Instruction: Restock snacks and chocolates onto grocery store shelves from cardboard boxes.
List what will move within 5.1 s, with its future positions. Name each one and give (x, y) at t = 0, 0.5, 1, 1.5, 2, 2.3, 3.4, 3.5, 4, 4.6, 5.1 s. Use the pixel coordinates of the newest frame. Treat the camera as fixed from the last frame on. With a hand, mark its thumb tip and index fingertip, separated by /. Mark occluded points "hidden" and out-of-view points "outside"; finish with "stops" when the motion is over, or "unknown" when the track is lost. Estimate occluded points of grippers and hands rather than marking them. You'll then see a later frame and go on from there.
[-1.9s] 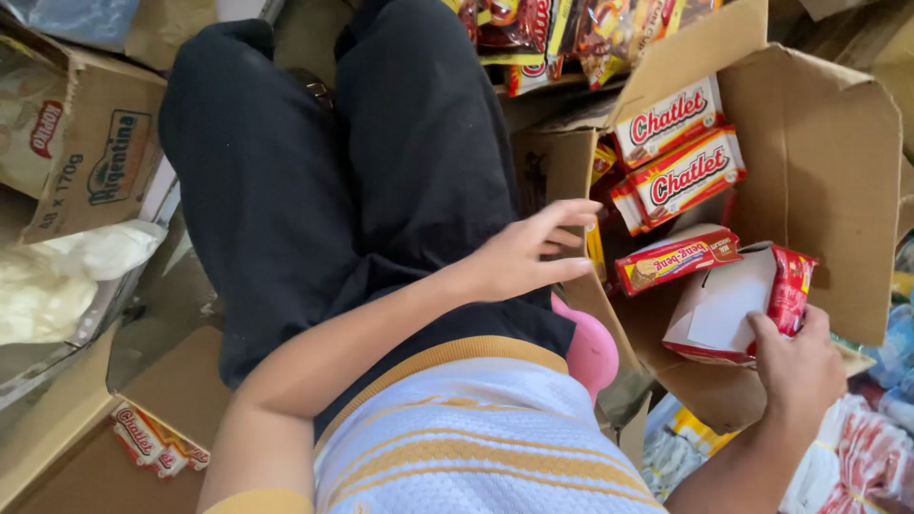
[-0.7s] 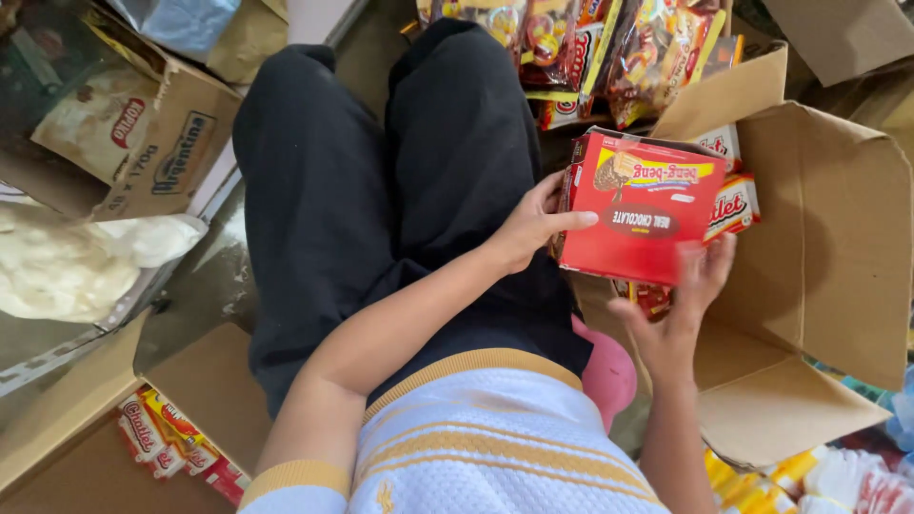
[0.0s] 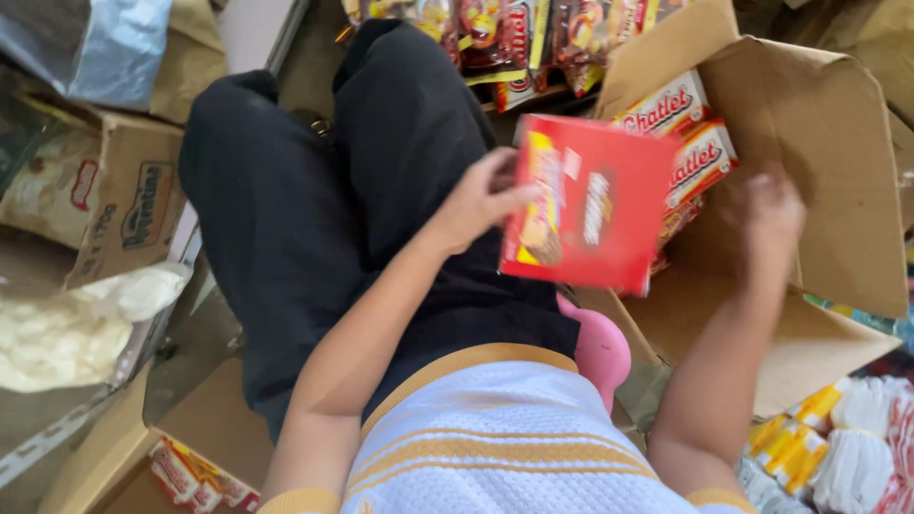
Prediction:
red Beng-Beng chocolate box: (588, 204) (584, 147) (579, 172) (575, 175) (576, 174) (577, 173) (304, 222) (255, 262) (175, 409) (91, 413) (237, 168)
red Beng-Beng chocolate box: (680, 221) (680, 221) (657, 239) (651, 243) (656, 264) (649, 256) (387, 96) (238, 91) outside outside outside
left hand: (540, 202)/(542, 173) (536, 177)/(517, 127) (540, 190)/(520, 153) (535, 190)/(517, 148) (538, 190)/(519, 149) (541, 185)/(519, 141) (260, 275)/(217, 235) (215, 317)/(168, 278) (150, 477)/(102, 456) outside outside
right hand: (756, 175)/(759, 168) (683, 226)/(706, 209) (677, 238)/(676, 202) (671, 242)/(665, 215) (657, 285)/(654, 254) (667, 282)/(675, 243) (516, 38)/(472, 12) (394, 18)/outside outside (192, 361)/(158, 251) (219, 101)/(178, 63)

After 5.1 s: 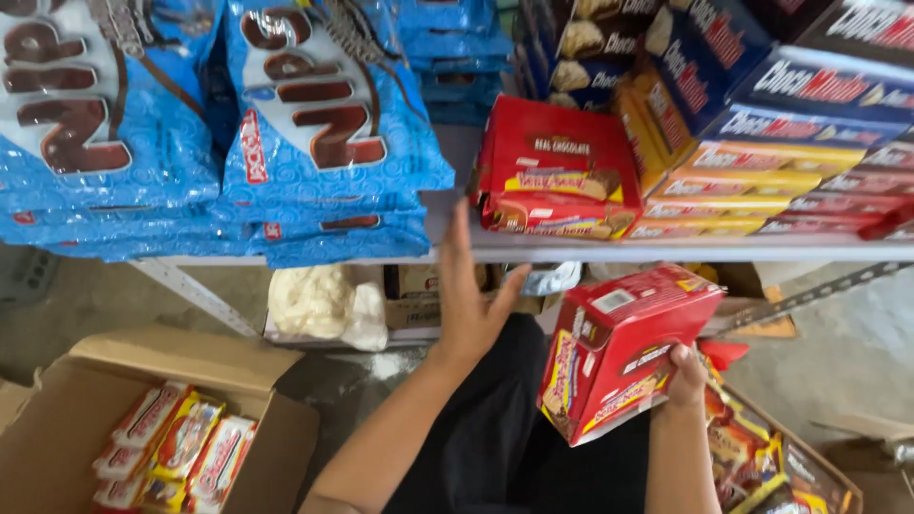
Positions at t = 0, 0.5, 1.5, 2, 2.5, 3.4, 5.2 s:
red Beng-Beng chocolate box: (626, 353) (571, 324) (602, 296) (619, 180) (582, 132) (579, 119) (574, 148)
red Beng-Beng chocolate box: (558, 164) (564, 161) (573, 195) stops
left hand: (526, 267)/(460, 206) (524, 215)/(491, 189) (526, 366)/(503, 276) (553, 257)/(498, 178) (541, 188)/(508, 133) (526, 190)/(494, 144) (554, 183)/(531, 136)
right hand: (679, 345)/(658, 305) (629, 306)/(619, 263) (667, 304)/(644, 289) (667, 340)/(709, 175) (635, 187)/(677, 162) (601, 185)/(612, 123) unknown

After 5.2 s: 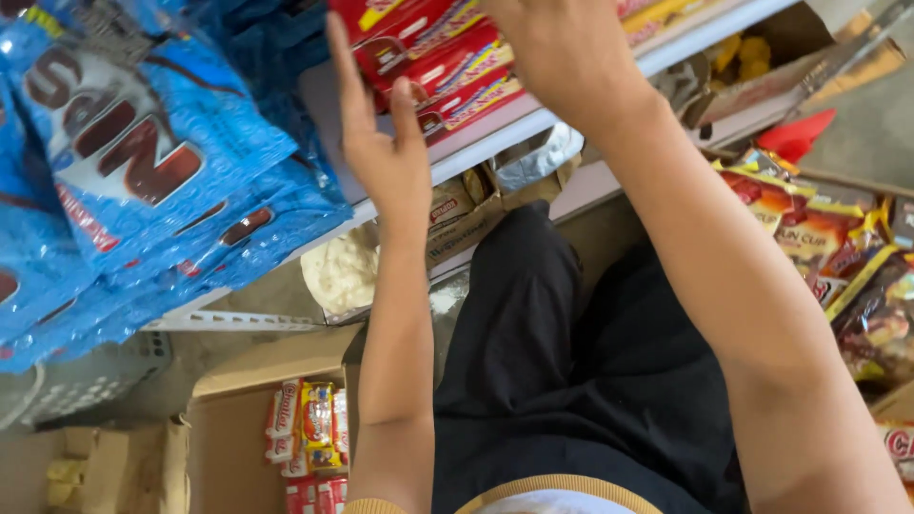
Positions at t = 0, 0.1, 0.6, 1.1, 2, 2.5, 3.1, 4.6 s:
red Beng-Beng chocolate box: (421, 21) outside stops
red Beng-Beng chocolate box: hidden hidden outside outside outside outside outside (792, 306)
left hand: (402, 80)/(341, 40) (416, 89)/(345, 50) (406, 105)/(362, 69) (418, 180)/(351, 149) (818, 406)/(847, 383) (822, 403)/(853, 378) (812, 404)/(831, 410) (707, 315)/(724, 304)

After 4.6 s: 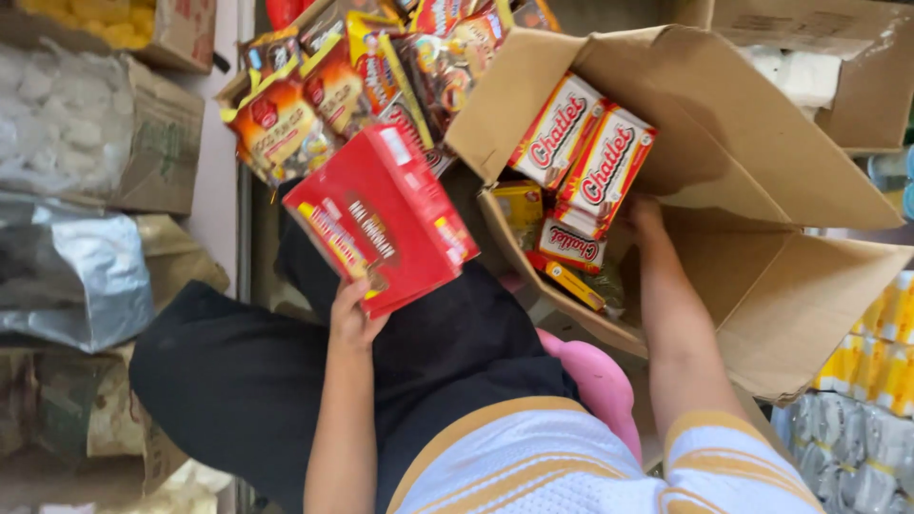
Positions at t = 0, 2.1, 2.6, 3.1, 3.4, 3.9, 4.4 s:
red Beng-Beng chocolate box: (380, 218) outside outside outside outside outside outside
red Beng-Beng chocolate box: hidden (320, 390) outside (191, 452) (224, 364) (223, 378) (256, 355)
left hand: (365, 284)/(373, 249) (264, 336)/(265, 294) (142, 510)/(112, 474) outside/(179, 477) outside/(188, 478) outside/(170, 493) outside/(150, 506)
right hand: (638, 192)/(626, 188) (406, 384)/(366, 404) (211, 493)/outside (207, 390)/(177, 382) (281, 301)/(246, 308) (294, 322)/(272, 313) (272, 301)/(260, 285)

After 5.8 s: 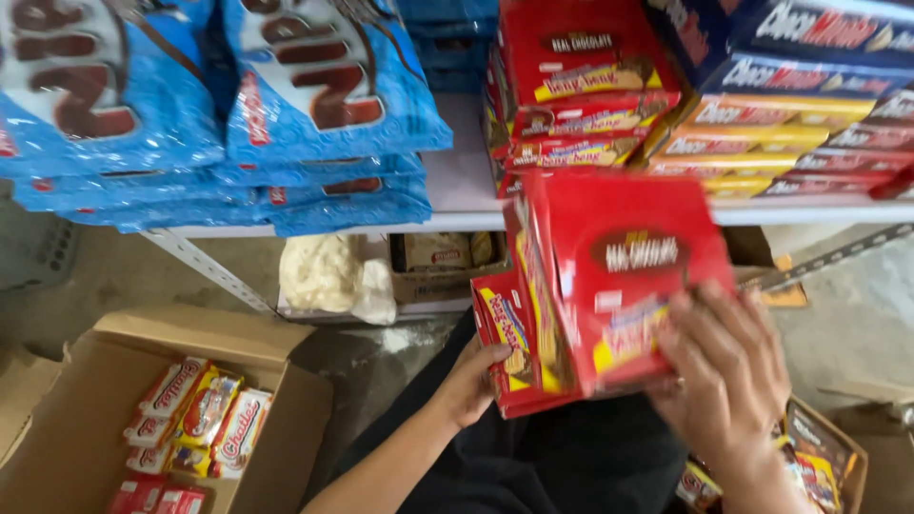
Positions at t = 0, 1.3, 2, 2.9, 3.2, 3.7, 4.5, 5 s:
red Beng-Beng chocolate box: (517, 343) (557, 351) (578, 282) (653, 6) outside (662, 9) (663, 10) (656, 15)
red Beng-Beng chocolate box: (628, 274) (599, 34) (627, 102) stops
left hand: (503, 348)/(512, 324) (510, 368)/(503, 327) (558, 382)/(526, 312) (588, 85)/(525, 31) (588, 65)/(541, 17) (542, 97)/(536, 36) (539, 130)/(518, 92) (534, 167)/(506, 124)
right hand: (645, 346)/(667, 322) (640, 96)/(630, 34) (563, 404)/(569, 379) (722, 89)/(756, 14) (732, 83)/(758, 1) (720, 80)/outside (696, 83)/outside (694, 86)/outside

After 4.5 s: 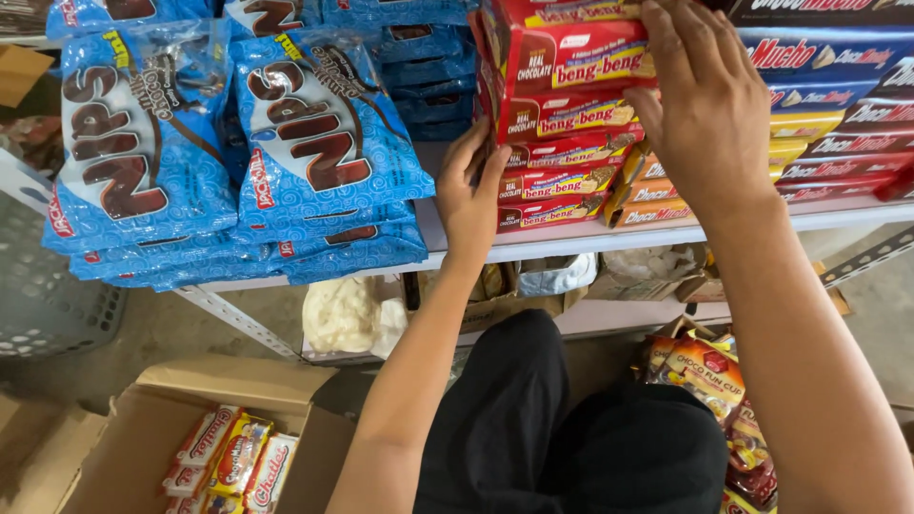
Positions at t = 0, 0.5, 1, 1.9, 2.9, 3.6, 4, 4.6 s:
red Beng-Beng chocolate box: (578, 43) (572, 47) (573, 61) (573, 72) hidden hidden hidden hidden
left hand: (505, 152)/(485, 120) (507, 184)/(480, 149) (507, 182)/(494, 166) (553, 156)/(497, 103) outside outside outside outside
right hand: (628, 97)/(653, 14) (627, 100)/(648, 18) (638, 104)/(651, 37) (645, 118)/(667, 56) outside outside outside outside

